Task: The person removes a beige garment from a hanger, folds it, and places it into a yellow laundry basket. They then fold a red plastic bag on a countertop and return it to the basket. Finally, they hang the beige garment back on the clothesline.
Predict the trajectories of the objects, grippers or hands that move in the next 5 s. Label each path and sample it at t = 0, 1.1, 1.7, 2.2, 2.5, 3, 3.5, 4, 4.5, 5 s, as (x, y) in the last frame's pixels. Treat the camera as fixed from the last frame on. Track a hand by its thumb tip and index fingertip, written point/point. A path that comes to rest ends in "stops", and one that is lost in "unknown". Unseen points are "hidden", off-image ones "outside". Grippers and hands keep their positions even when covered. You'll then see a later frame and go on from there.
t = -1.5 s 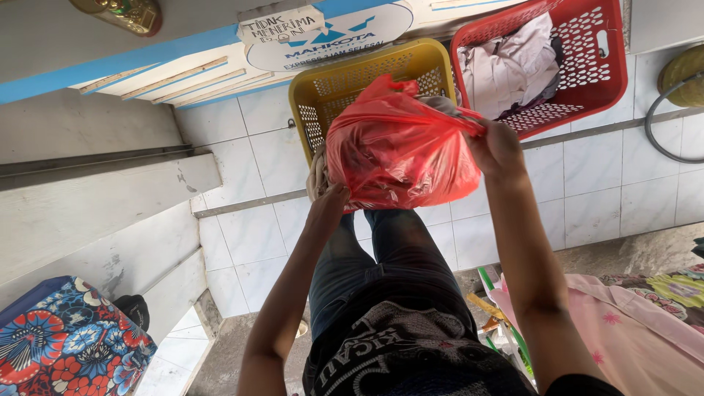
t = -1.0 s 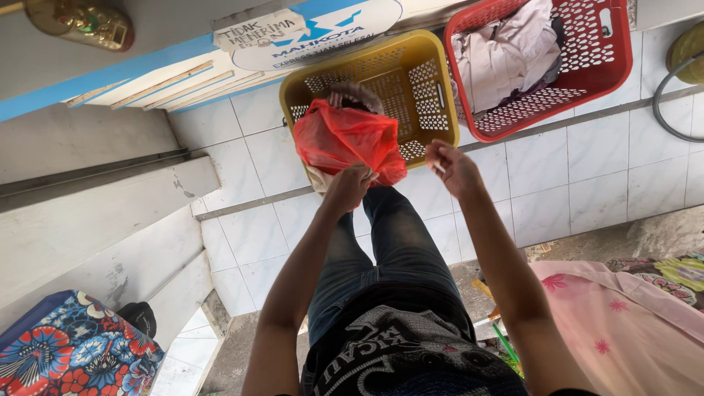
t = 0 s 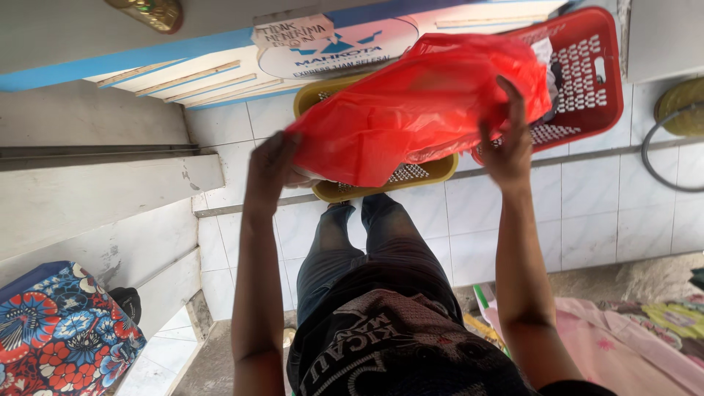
red plastic bag: (424, 105) outside outside outside outside outside hidden hidden hidden hidden
beige garment: (303, 176) (308, 175) (313, 151) (312, 116) (370, 130) (544, 323) outside outside outside outside
left hand: (298, 143)/(304, 146) (299, 153)/(310, 152) (322, 142)/(328, 133) (209, 97)/(230, 52) (238, 37)/(264, 15) (456, 214)/(471, 205) outside outside outside outside
right hand: (475, 124)/(496, 83) outside (416, 61)/(450, 2) (433, 120)/(423, 93) (505, 163)/(517, 167) outside outside outside outside outside

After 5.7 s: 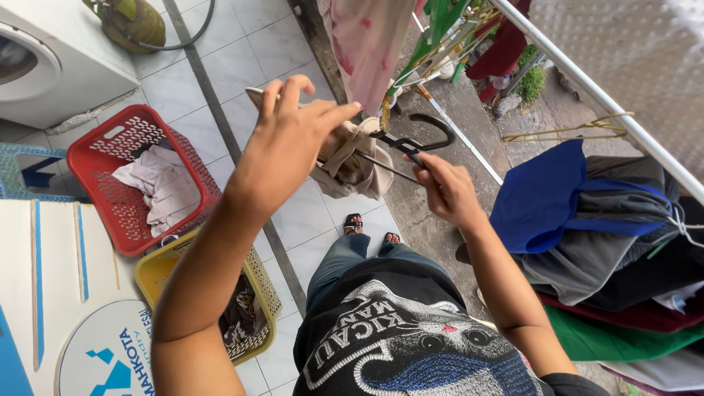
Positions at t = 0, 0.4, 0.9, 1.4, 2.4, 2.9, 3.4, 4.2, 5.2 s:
beige garment: (352, 160) (316, 136) (345, 128) (388, 72) (387, 142) (380, 116) (404, 111) (446, 183) (527, 189)
black clothes hanger: (401, 145) (356, 36) (317, 106) (344, 78) (392, 86) (377, 70) (393, 75) (504, 157) (583, 195)
left hand: (328, 137)/(348, 110) (296, 82)/(289, 76) (252, 120)/(255, 107) (286, 107)/(293, 88) (346, 126)/(347, 108) (338, 105)/(338, 87) (354, 110)/(357, 93) (441, 130)/(455, 117) (527, 173)/(546, 147)
right hand: (418, 167)/(408, 154) (346, 196)/(363, 156) (438, 43)/(425, 48) outside (433, 97)/(443, 81) (391, 162)/(392, 149) (437, 126)/(446, 120) (493, 200)/(497, 194) (545, 225)/(550, 219)

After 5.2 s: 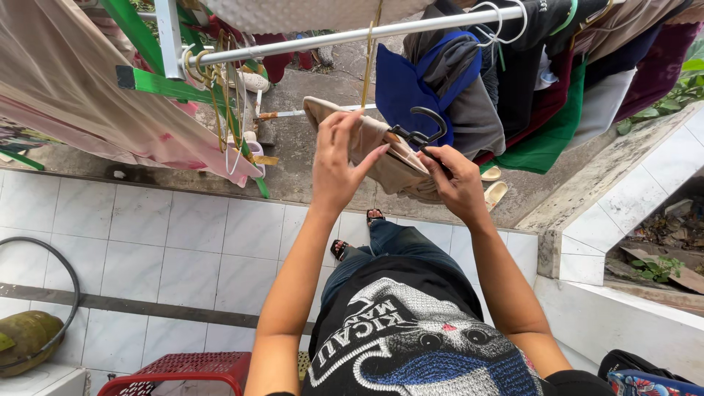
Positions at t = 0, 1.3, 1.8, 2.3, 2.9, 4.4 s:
beige garment: (385, 154) (456, 172) (456, 162) (377, 100) (357, 100) (334, 109)
black clothes hanger: (411, 137) (493, 162) (509, 155) (407, 54) (383, 61) hidden
gold wire hanger: (367, 66) (367, 66) (324, 85) (325, 91) (323, 86) hidden
left hand: (371, 146)/(358, 118) (395, 82)/(378, 71) (330, 92)/(333, 91) (329, 97)/(330, 90) (331, 107)/(326, 96) (326, 175)/(286, 163)
right hand: (424, 159)/(422, 151) (503, 185)/(498, 179) (519, 177)/(515, 170) (406, 82)/(406, 83) (384, 87)/(387, 82) (331, 160)/(323, 138)

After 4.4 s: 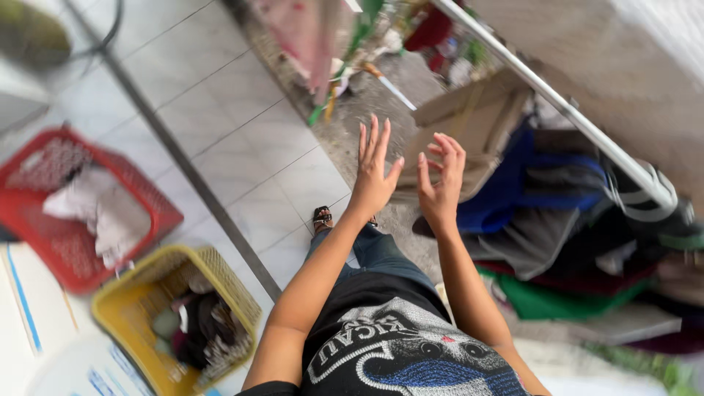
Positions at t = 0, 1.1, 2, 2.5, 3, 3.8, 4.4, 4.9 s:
left hand: (400, 163)/(386, 124) outside outside outside outside outside outside outside
right hand: (421, 158)/(435, 137) outside outside outside outside outside outside outside

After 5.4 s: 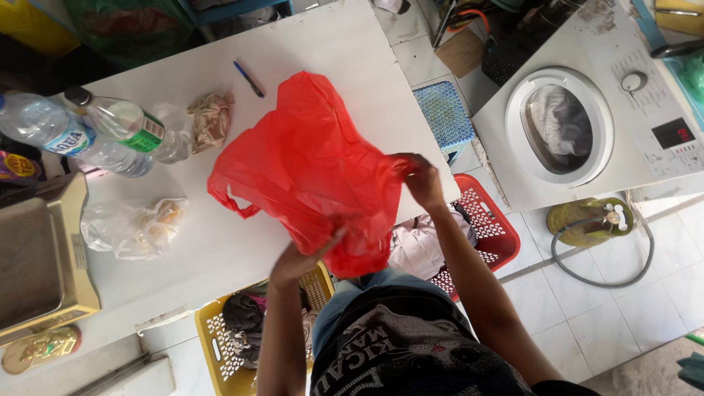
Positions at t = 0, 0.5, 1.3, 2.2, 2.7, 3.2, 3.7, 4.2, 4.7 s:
red plastic bag: (317, 171) (336, 148) (337, 159) (441, 157) (428, 158) (364, 155) (340, 169) (336, 168) (333, 174)
left hand: (332, 235)/(340, 222) (223, 191)/(226, 170) (212, 221)/(211, 204) (294, 154)/(299, 155) (285, 161)/(286, 155) (222, 205)/(220, 193) (271, 262)/(241, 228) (314, 220)/(278, 207) (277, 223)/(271, 218)
right hand: (404, 173)/(394, 153) (444, 144)/(444, 144) (449, 155)/(457, 147) (547, 221)/(557, 213) (533, 224)/(539, 212) (496, 177)/(498, 158) (460, 185)/(457, 166) (451, 187)/(447, 178) (460, 179)/(455, 181)

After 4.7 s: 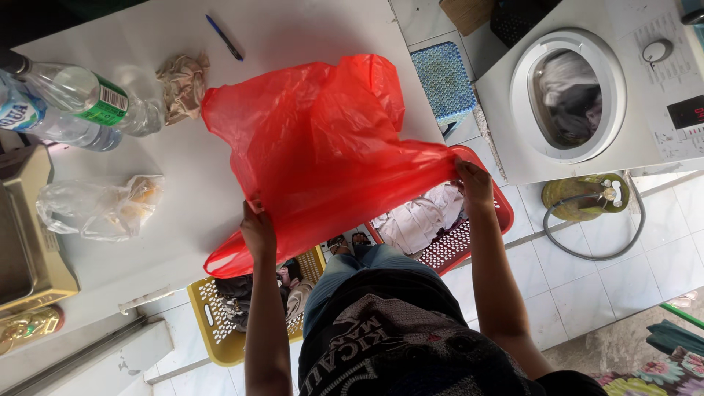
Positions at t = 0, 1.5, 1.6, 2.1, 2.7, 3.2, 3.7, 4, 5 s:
red plastic bag: (319, 154) (308, 173) stops
left hand: (261, 205)/(255, 199) outside outside outside (295, 150)/(269, 123) (270, 189)/(249, 171) (269, 190)/(252, 175) stops
right hand: (456, 161)/(451, 162) (385, 175)/(387, 158) stops

